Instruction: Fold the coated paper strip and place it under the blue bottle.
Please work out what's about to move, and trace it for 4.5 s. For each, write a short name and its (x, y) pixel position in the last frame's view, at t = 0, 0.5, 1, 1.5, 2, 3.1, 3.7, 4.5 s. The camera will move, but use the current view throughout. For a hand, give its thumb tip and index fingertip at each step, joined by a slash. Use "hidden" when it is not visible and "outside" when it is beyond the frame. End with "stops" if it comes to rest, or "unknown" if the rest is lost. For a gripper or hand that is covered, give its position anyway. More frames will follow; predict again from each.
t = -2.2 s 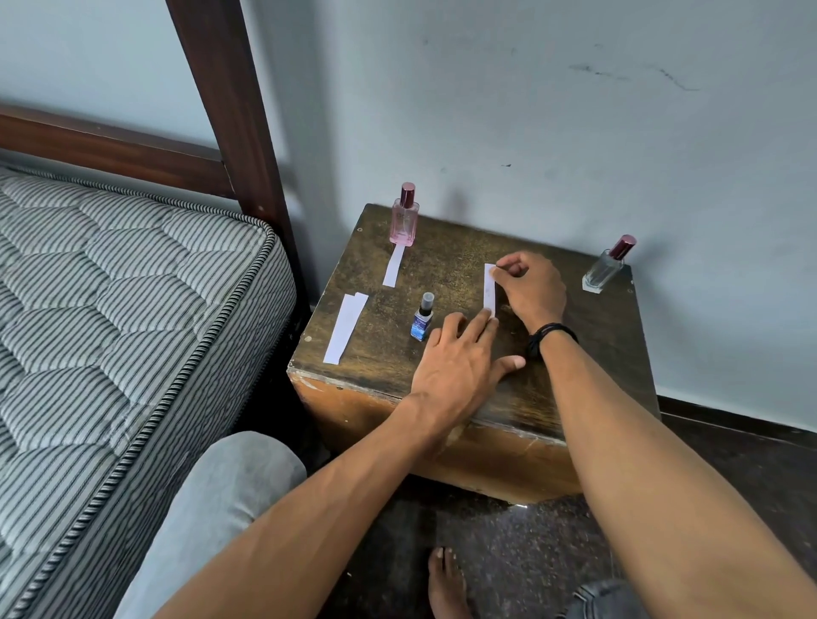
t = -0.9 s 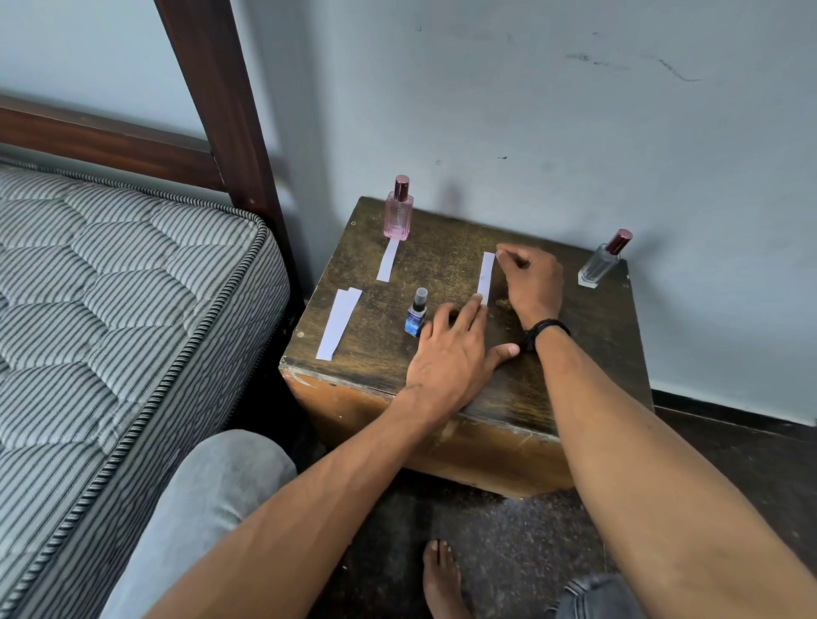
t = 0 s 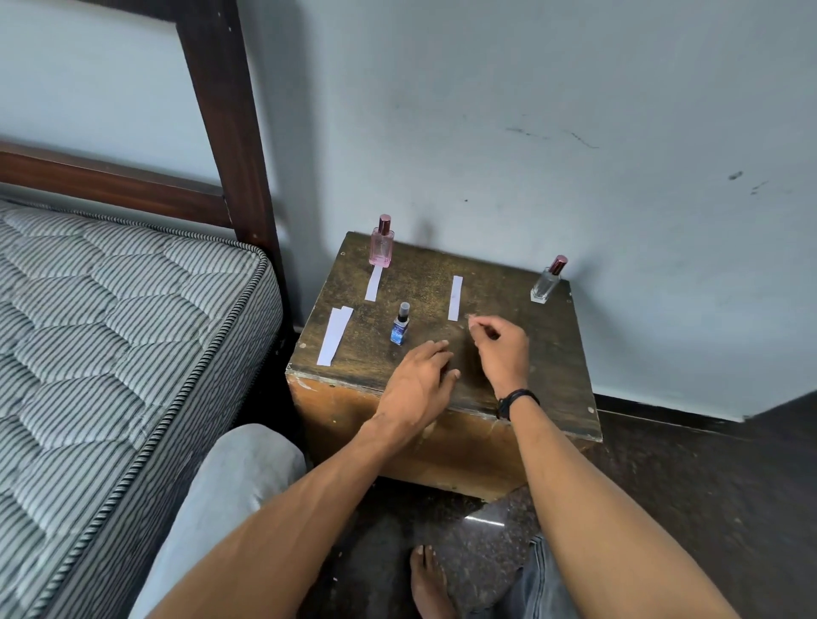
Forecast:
small blue spray bottle: (401, 325) (401, 325) (404, 324) (446, 301) (467, 275) (462, 262) stops
left hand: (455, 368)/(450, 353) (370, 335)/(372, 312) (392, 331)/(396, 322) (437, 312)/(438, 303) (456, 283)/(458, 278) (444, 281)/(455, 266) (444, 281)/(456, 268) (433, 287)/(436, 271)
right hand: (474, 326)/(468, 322) (422, 338)/(423, 324) (404, 341)/(406, 328) (450, 320)/(448, 305) (468, 294)/(465, 280) (463, 277)/(462, 266) (464, 280)/(464, 265) (486, 301)/(481, 285)

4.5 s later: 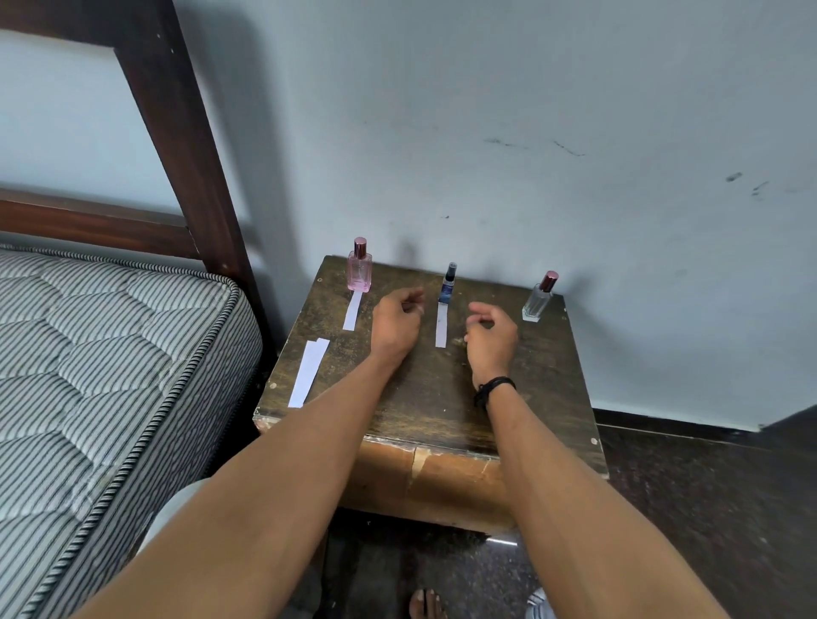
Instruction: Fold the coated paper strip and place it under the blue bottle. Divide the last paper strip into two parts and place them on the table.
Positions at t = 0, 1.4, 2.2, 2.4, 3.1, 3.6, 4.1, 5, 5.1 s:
white paper strip: (310, 373) (310, 373) (310, 373) (301, 370) (300, 368) (337, 361) (396, 375) (474, 385) (473, 385)
left hand: (417, 311)/(419, 293) (294, 365)/(302, 352) (292, 383)/(299, 363) (291, 381)/(300, 364) (293, 382)/(302, 364) (334, 361)/(334, 362) (397, 377)/(396, 390) (470, 396)/(465, 405) (470, 394)/(464, 407)
right hand: (475, 323)/(468, 306) (351, 384)/(344, 376) (308, 359)/(323, 325) (307, 359)/(324, 328) (324, 342)/(322, 342) (355, 341)/(355, 336) (403, 346)/(403, 339) (475, 353)/(481, 355) (473, 353)/(479, 356)

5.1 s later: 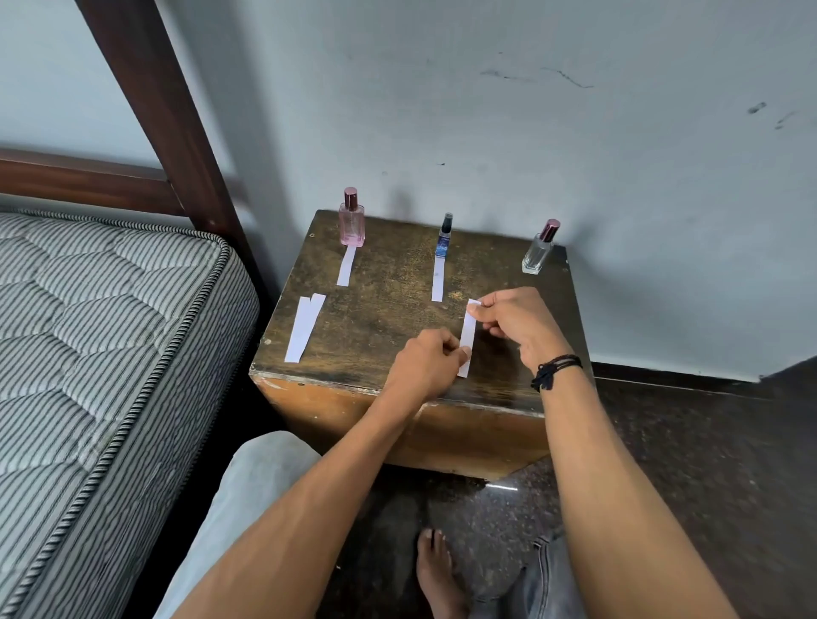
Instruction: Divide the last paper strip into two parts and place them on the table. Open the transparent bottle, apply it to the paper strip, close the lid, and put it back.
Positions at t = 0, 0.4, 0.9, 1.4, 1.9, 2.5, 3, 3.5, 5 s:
transparent glass perfume bottle: (536, 255) (536, 255) (536, 255) (536, 255) (536, 255) (538, 254) (529, 260) (483, 300) (460, 303)
metallic pink bottle cap: (549, 230) (549, 230) (549, 230) (549, 230) (549, 230) (548, 232) (542, 240) (492, 270) (411, 311)
left hand: (466, 347)/(459, 360) (466, 353)/(450, 365) (464, 364)/(443, 363) (459, 344)/(443, 357) (449, 321)/(455, 323) (457, 318)/(464, 320) (455, 317)/(463, 319) (443, 297)/(445, 294) (418, 318)/(410, 305)
right hand: (469, 307)/(475, 309) (468, 313)/(470, 315) (463, 320)/(469, 318) (487, 301)/(490, 303) (521, 271)/(535, 273) (518, 247)/(542, 248) (514, 255)/(527, 255) (463, 297)/(479, 290) (437, 300)/(446, 297)

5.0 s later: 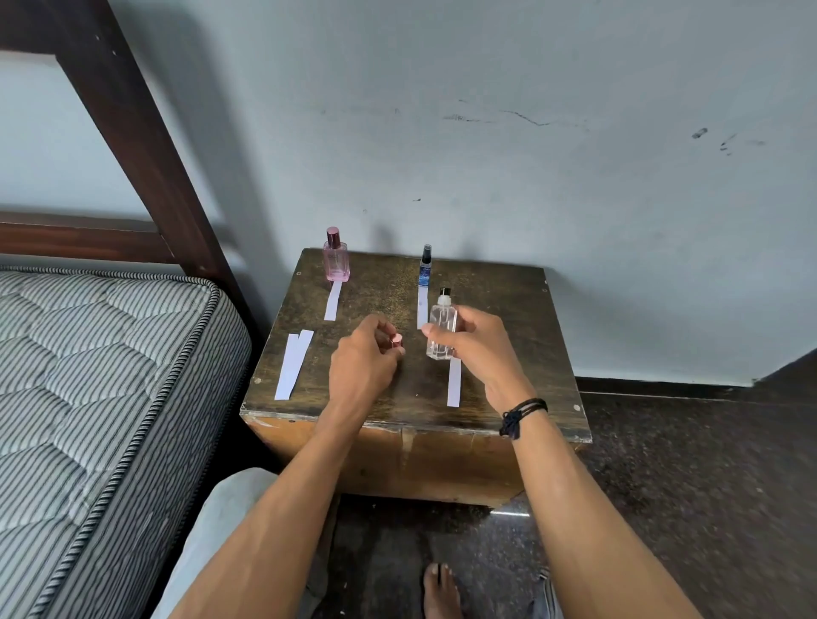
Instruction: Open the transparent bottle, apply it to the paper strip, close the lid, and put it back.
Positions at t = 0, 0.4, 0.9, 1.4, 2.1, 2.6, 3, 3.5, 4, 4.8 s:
transparent glass perfume bottle: (442, 331) (455, 327) (470, 335) (490, 384) (477, 389) (474, 386) (474, 382) (479, 391) (479, 389) (477, 396)
left hand: (403, 348)/(394, 335) (400, 359)/(394, 341) (434, 359)/(438, 345) (449, 395)/(440, 320) (449, 397)/(437, 322) (447, 398)/(437, 325) (447, 399)/(436, 325) (445, 395)/(435, 325) (443, 399)/(437, 327) (450, 393)/(436, 328)
right hand: (418, 329)/(428, 325) (442, 322)/(465, 282) (445, 325)/(467, 293) (464, 390)/(459, 350) (451, 381)/(456, 352) (451, 378)/(454, 352) (453, 377)/(455, 355) (451, 382)/(454, 356) (454, 382)/(455, 355) (444, 388)/(449, 365)

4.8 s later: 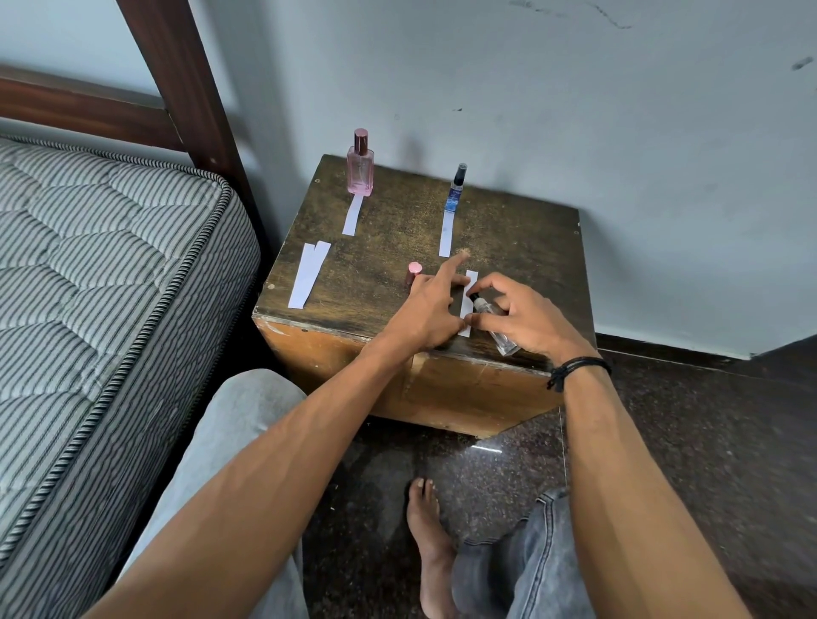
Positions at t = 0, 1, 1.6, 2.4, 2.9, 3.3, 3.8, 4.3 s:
transparent glass perfume bottle: (497, 328) (500, 325) (507, 296) (504, 282) stops
metallic pink bottle cap: (414, 273) (414, 273) (414, 273) (418, 269) (432, 255) (462, 256) (483, 256) (514, 241)
left hand: (467, 323)/(461, 256) (456, 328)/(461, 257) (462, 313)/(464, 256) (424, 284)/(427, 255) (436, 262)/(437, 241) (461, 266)/(460, 234) (492, 262)/(477, 225) (501, 276)/(493, 238)
right hand: (462, 316)/(470, 295) (471, 315)/(477, 289) (485, 279)/(503, 264) (488, 285)/(509, 259) (494, 280)/(523, 233) (503, 256)/(506, 251) (480, 260)/(487, 248) (510, 239)/(514, 235)

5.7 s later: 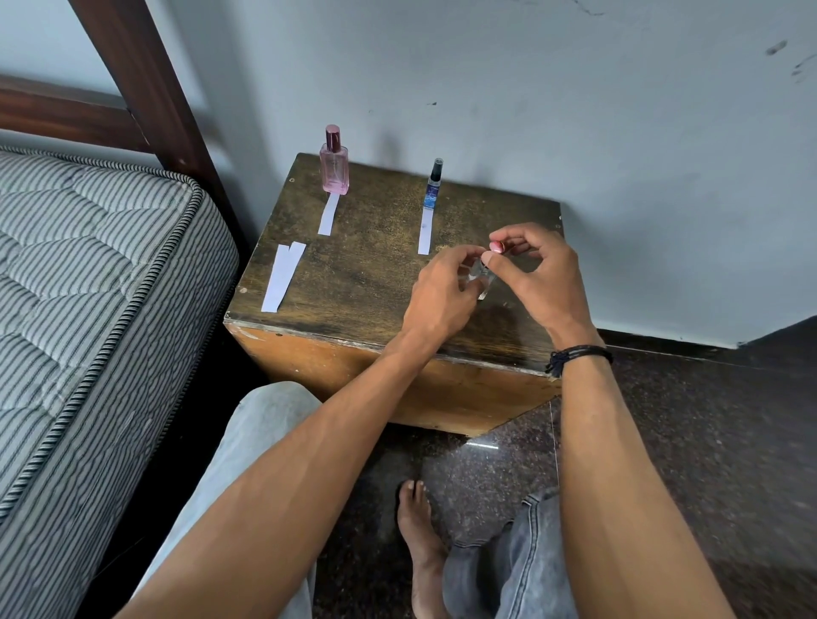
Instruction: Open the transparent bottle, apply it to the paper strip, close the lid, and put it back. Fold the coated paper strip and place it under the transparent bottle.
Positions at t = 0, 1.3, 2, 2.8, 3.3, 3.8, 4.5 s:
white paper strip: (442, 297) (442, 297) (443, 298) (446, 282) (449, 273) (445, 263) (448, 263)
transparent glass perfume bottle: (484, 277) (448, 253) (388, 248) stops
metallic pink bottle cap: (495, 249) (458, 227) (391, 220) stops
left hand: (486, 276)/(482, 253) (453, 251)/(445, 227) (391, 248)/(381, 223) (429, 304)/(426, 294) (433, 299)/(431, 303) (430, 292)/(429, 293) (431, 291)/(431, 294)
right hand: (485, 255)/(490, 240) (480, 254)/(493, 228) (454, 270)/(449, 263) (466, 263)/(464, 259) (471, 255)/(470, 250) (470, 250)/(473, 243) (470, 247)/(470, 241)

